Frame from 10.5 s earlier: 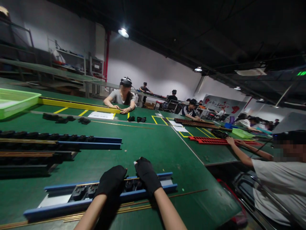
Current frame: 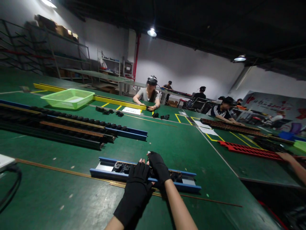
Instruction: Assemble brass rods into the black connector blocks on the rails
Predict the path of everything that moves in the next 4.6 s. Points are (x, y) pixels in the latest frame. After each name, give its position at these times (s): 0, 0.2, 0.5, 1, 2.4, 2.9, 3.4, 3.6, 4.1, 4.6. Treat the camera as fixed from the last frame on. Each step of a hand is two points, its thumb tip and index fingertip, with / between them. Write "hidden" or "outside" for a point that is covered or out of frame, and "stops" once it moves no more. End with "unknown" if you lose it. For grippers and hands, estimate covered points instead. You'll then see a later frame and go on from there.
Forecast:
short brass rod: hidden hidden (147, 192) (147, 192) (147, 192) (145, 200) (145, 204) (145, 206) (145, 218) (149, 179)
short brass rod: hidden hidden (147, 191) (147, 191) (147, 191) (146, 197) stops
left hand: (150, 180)/(149, 164) (148, 178)/(149, 164) (144, 176)/(149, 163) (146, 175)/(148, 164) (139, 207)/(138, 186) (141, 208)/(138, 187) (138, 212)/(136, 192) (126, 212)/(135, 198) (127, 215)/(137, 201) (138, 180)/(143, 170)

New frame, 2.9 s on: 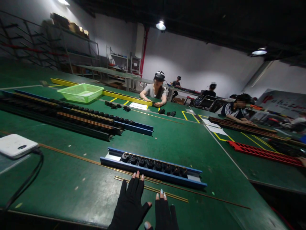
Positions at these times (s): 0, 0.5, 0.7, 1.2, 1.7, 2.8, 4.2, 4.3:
short brass rod: (150, 190) (149, 193) (150, 195) (150, 205) (154, 171) (156, 162) stops
left hand: (145, 196)/(143, 177) (143, 199)/(141, 182) (132, 199)/(140, 186) (133, 201)/(142, 190) (143, 171)/(148, 162) (147, 172)/(154, 161) (146, 169)/(150, 157) (146, 169)/(150, 157)

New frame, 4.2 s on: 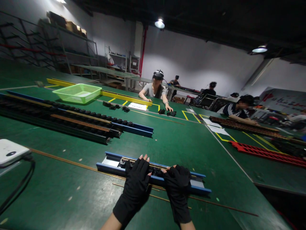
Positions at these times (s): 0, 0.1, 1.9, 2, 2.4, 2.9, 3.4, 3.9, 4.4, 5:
left hand: (146, 175)/(150, 162) (146, 175)/(150, 162) (147, 174)/(151, 161) (147, 173)/(150, 160) (146, 174)/(151, 161) (147, 175)/(152, 164) (157, 155)/(156, 156) (155, 157)/(154, 155) (154, 157)/(154, 156) (154, 161)/(154, 159)
right hand: (166, 170)/(167, 171) (166, 170)/(167, 171) (211, 181)/(202, 173) (209, 181)/(202, 172) (170, 156)/(168, 151) (162, 151)/(163, 147) (163, 152)/(164, 149) (163, 151)/(163, 149) (165, 154)/(165, 150) (168, 150)/(165, 146)

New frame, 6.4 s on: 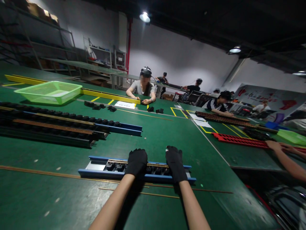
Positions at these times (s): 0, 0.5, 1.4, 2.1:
right hand: (169, 151)/(167, 149) (170, 147)/(168, 144) (159, 146)/(159, 141) (155, 149)/(154, 147)

